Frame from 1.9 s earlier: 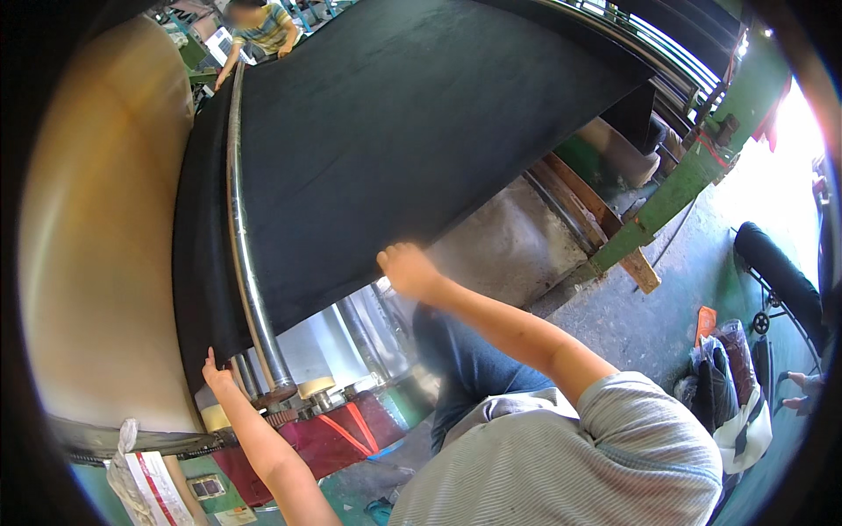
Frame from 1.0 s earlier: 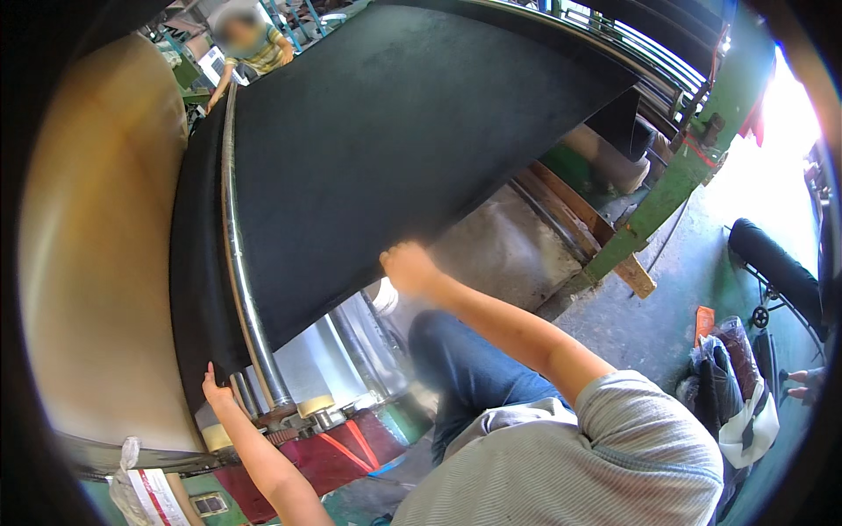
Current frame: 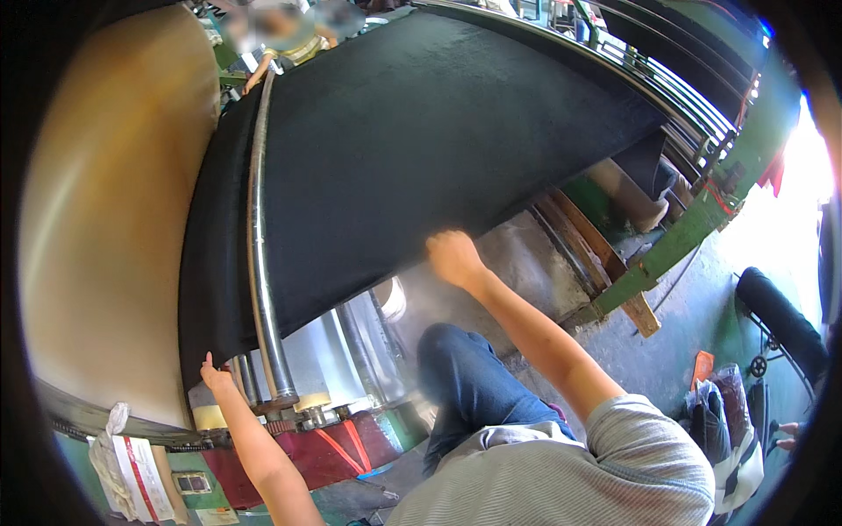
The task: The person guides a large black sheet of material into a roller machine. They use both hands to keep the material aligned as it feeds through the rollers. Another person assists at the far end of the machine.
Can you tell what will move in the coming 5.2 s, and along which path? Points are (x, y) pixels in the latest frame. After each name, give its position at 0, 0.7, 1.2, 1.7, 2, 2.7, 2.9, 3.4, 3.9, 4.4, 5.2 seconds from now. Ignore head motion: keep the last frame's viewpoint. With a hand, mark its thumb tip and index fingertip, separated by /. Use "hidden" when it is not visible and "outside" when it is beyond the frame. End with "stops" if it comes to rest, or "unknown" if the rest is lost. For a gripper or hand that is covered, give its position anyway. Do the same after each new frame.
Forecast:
large black sheet of material: (401, 158) (372, 182) (366, 171) (374, 178) (368, 181) (366, 167) (376, 165) (383, 158) (389, 167) (380, 178) (382, 164)
right hand: (435, 253)/(437, 250) (384, 304)/(383, 300) (459, 221)/(455, 216) (432, 269)/(433, 269) (405, 288)/(403, 284) (439, 251)/(439, 251) (416, 273)/(416, 272) (425, 250)/(425, 243) (418, 271)/(419, 268) (377, 301)/(378, 296) (408, 277)/(409, 275)

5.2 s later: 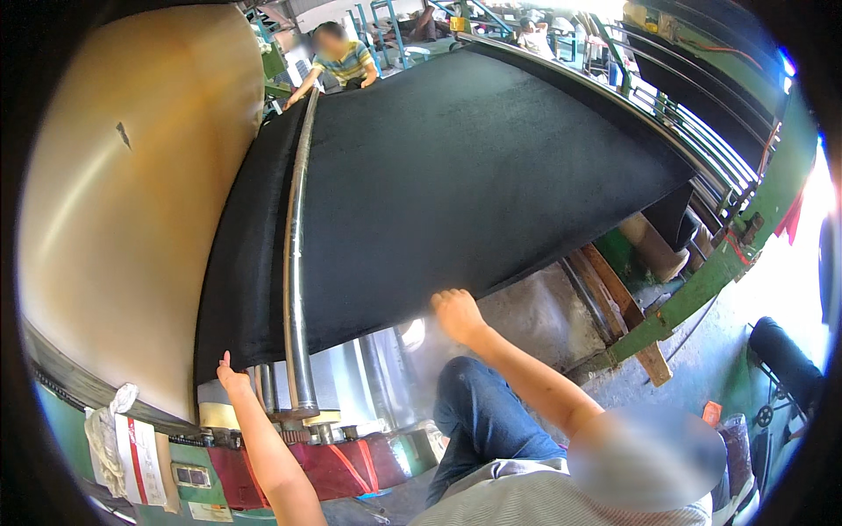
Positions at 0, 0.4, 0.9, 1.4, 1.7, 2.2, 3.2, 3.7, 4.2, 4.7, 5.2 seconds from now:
left hand: (218, 360)/(224, 349) (219, 356)/(226, 347) (220, 354)/(227, 343) (222, 356)/(230, 344) (224, 356)/(230, 345) (230, 345)/(234, 341) (222, 359)/(227, 349) (217, 368)/(221, 359) stops
right hand: (439, 309)/(440, 307) (409, 333)/(408, 329) (462, 293)/(462, 292) (420, 325)/(420, 321) (396, 332)/(394, 329) (476, 277)/(475, 276) (431, 298)/(428, 293) (446, 308)/(447, 305) (454, 289)/(451, 278) (449, 305)/(452, 303) (408, 324)/(411, 322)

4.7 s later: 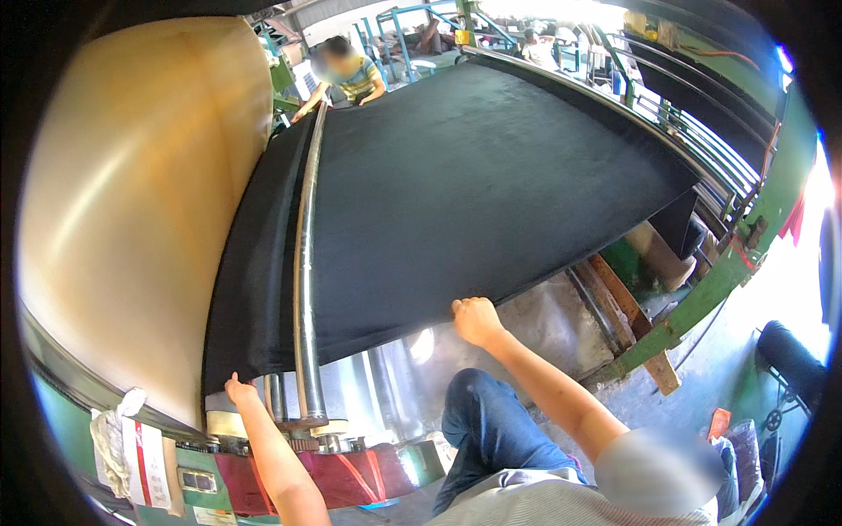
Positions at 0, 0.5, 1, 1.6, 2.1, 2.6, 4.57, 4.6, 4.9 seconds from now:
left hand: (227, 376)/(233, 368) (227, 374)/(233, 365) (230, 366)/(236, 356) (238, 358)/(246, 347) (231, 362)/(237, 354) (225, 374)/(230, 362) (238, 358)/(245, 349) stops
right hand: (461, 316)/(464, 314) (420, 334)/(422, 332) (470, 289)/(470, 286) (447, 332)/(450, 323) (427, 327)/(425, 322) (446, 327)/(448, 326) (483, 294)/(482, 292) (480, 300)/(479, 298) (452, 323)/(453, 320)

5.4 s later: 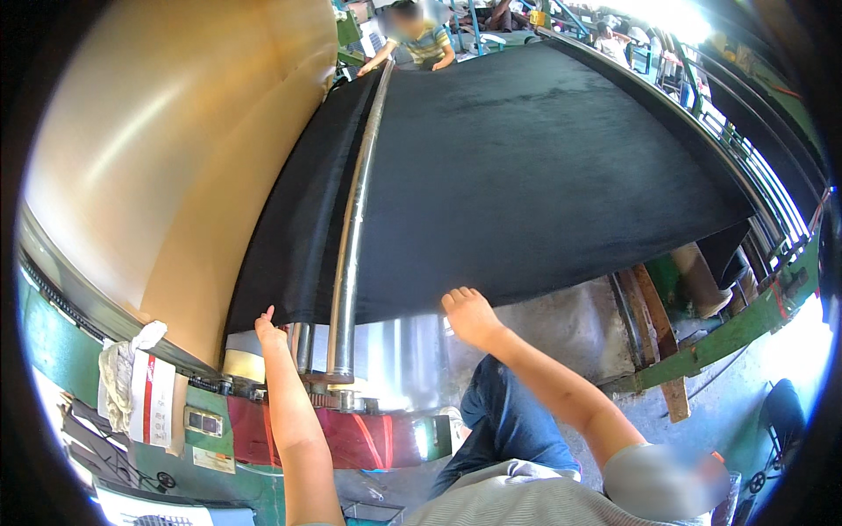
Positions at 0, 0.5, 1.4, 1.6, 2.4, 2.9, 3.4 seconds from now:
right hand: (457, 312)/(455, 305) (528, 284)/(527, 284) (494, 289)/(489, 281) (544, 264)/(541, 258) (472, 314)/(473, 313) (468, 306)/(466, 300) (498, 297)/(499, 296)

